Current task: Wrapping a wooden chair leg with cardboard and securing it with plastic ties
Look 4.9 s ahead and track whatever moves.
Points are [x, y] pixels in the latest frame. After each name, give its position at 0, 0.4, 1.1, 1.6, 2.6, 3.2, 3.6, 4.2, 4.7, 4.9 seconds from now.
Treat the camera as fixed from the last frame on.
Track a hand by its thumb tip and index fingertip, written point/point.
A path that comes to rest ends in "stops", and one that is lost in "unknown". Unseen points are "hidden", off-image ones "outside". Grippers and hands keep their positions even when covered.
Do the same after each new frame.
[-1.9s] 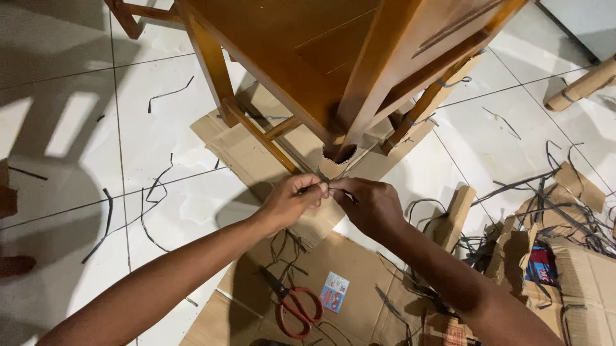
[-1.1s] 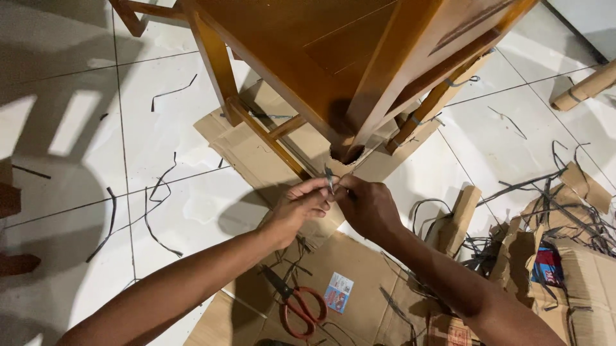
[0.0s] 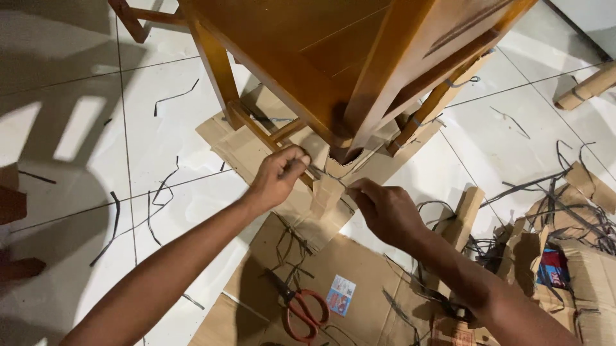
left hand: [307, 156]/[307, 168] [311, 159]/[308, 175] [323, 142]/[323, 160] [306, 154]/[313, 171] [317, 163]/[319, 184] [324, 183]/[331, 192] [333, 197]/[332, 206] [330, 183]/[323, 184] stops
right hand: [355, 193]/[350, 191] [327, 214]/[329, 220] [342, 198]/[345, 220] [352, 174]/[361, 195] [351, 187]/[358, 182] [342, 191]/[333, 183] [336, 188]/[329, 184] [336, 185]/[336, 192] [336, 185]/[341, 184] [338, 189]/[335, 185]

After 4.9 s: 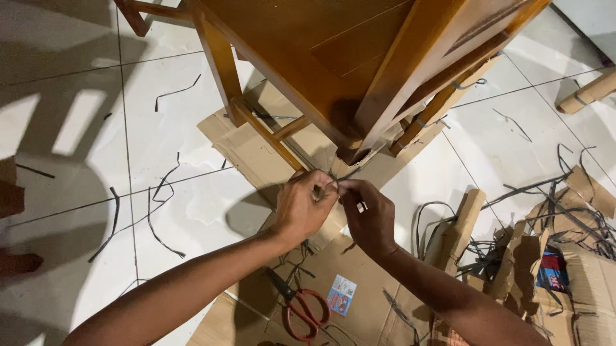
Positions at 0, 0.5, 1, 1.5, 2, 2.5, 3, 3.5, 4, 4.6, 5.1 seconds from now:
red-handled scissors: [298, 306] [298, 306] [298, 306] [298, 306] [298, 306] [298, 306] [296, 305] [295, 302] [303, 297] [373, 257] [373, 244]
left hand: [335, 186]/[330, 189] [327, 190]/[330, 183] [331, 184]/[332, 180] [333, 178]/[324, 182] [336, 190]/[334, 191] [342, 189]/[344, 196] [340, 189]/[342, 195] [333, 196]/[332, 203] [331, 203]/[329, 207] [324, 207]/[325, 206] [322, 206]/[325, 202]
right hand: [342, 191]/[340, 187] [338, 191]/[337, 186] [341, 191]/[341, 189] [358, 216]/[354, 217] [356, 226]/[348, 224] [335, 241]/[331, 241] [301, 313]/[292, 300] [309, 317]/[297, 289] [315, 313]/[299, 292] [375, 268]/[358, 254] [379, 261]/[361, 243]

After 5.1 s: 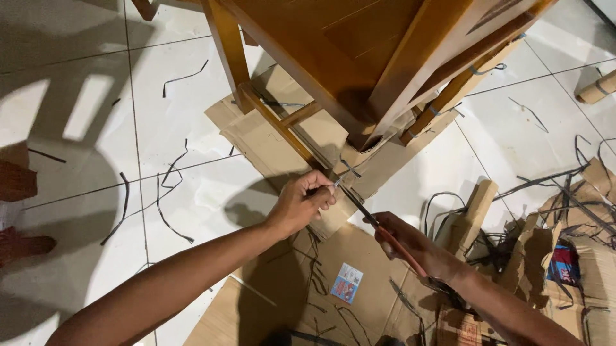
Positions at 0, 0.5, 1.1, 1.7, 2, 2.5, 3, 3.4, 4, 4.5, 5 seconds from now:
red-handled scissors: [380, 231] [368, 215] [369, 213] [371, 213] [371, 214] [359, 257] [360, 289] stops
black plastic tie offcut: hidden hidden hidden hidden hidden [310, 221] [336, 233] [360, 199] [354, 186] [352, 186] [344, 189]
left hand: [330, 192]/[333, 189] [332, 193]/[335, 190] [332, 193]/[335, 191] [333, 193]/[335, 191] [332, 192]/[333, 193] [320, 220]/[320, 217] [338, 230]/[335, 227] [338, 202]/[331, 189] [356, 183]/[348, 171] [351, 185]/[338, 171] [337, 191]/[332, 169]
right hand: [387, 248]/[368, 230] [369, 229]/[351, 208] [372, 228]/[353, 211] [371, 223]/[354, 212] [373, 226]/[353, 214] [357, 266]/[354, 256] [348, 246]/[339, 237] [367, 218]/[362, 211] [361, 183]/[361, 174] [348, 189]/[350, 183] [345, 186]/[347, 183]

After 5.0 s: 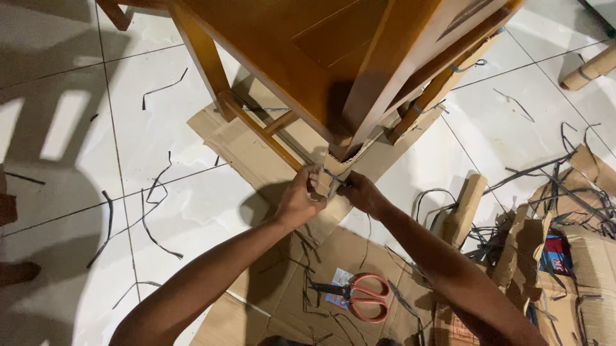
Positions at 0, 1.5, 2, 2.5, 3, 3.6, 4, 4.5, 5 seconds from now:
black plastic tie offcut: [333, 194] [328, 202] [329, 210] [328, 209] [328, 207] [324, 203] [326, 201] [326, 201] [336, 204]
left hand: [326, 197]/[319, 174] [310, 220]/[311, 213] [322, 212]/[326, 212] [332, 210]/[333, 215] [327, 217]/[330, 217] [319, 218]/[319, 207] [323, 207]/[325, 207] [318, 203]/[324, 202] [326, 213]/[333, 210]
right hand: [334, 190]/[336, 187] [353, 210]/[343, 203] [339, 224]/[335, 224] [331, 235]/[327, 233] [329, 202]/[329, 201] [328, 209]/[324, 206] [332, 208]/[329, 210] [337, 217]/[337, 220] [354, 213]/[346, 210]

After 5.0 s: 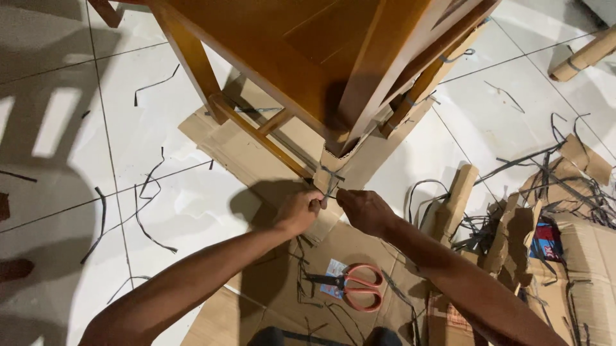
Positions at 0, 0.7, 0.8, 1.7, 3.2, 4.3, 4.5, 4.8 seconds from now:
left hand: [319, 205]/[325, 202] [323, 214]/[327, 210] [322, 211]/[325, 208] [316, 204]/[317, 201] [312, 204]/[314, 204] [288, 185]/[293, 189] [310, 207]/[308, 206] [320, 207]/[315, 209]
right hand: [346, 204]/[338, 202] [339, 207]/[329, 202] [335, 206]/[328, 203] [329, 201]/[327, 200] [345, 200]/[343, 200] [338, 201]/[337, 205] [343, 201]/[336, 202] [347, 200]/[339, 195]

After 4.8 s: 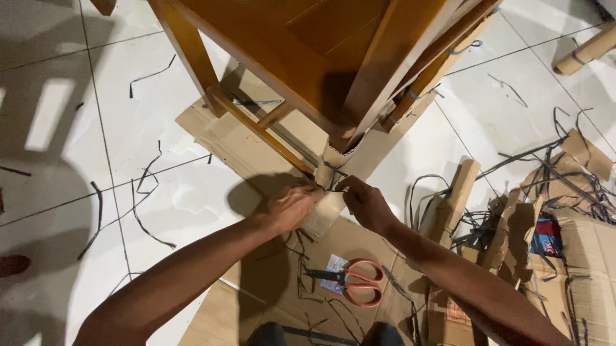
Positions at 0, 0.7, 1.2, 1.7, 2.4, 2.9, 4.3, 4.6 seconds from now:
left hand: [320, 204]/[315, 205] [317, 208]/[319, 210] [317, 195]/[317, 192] [320, 195]/[318, 193] [314, 205]/[320, 198] [314, 202]/[319, 196] [320, 192]/[312, 196] [319, 199]/[315, 199]
right hand: [347, 196]/[339, 191] [332, 200]/[324, 194] [325, 198]/[323, 196] [324, 199]/[330, 197] [323, 201]/[323, 198] [323, 200]/[324, 198] [330, 212]/[330, 214] [325, 214]/[326, 215]

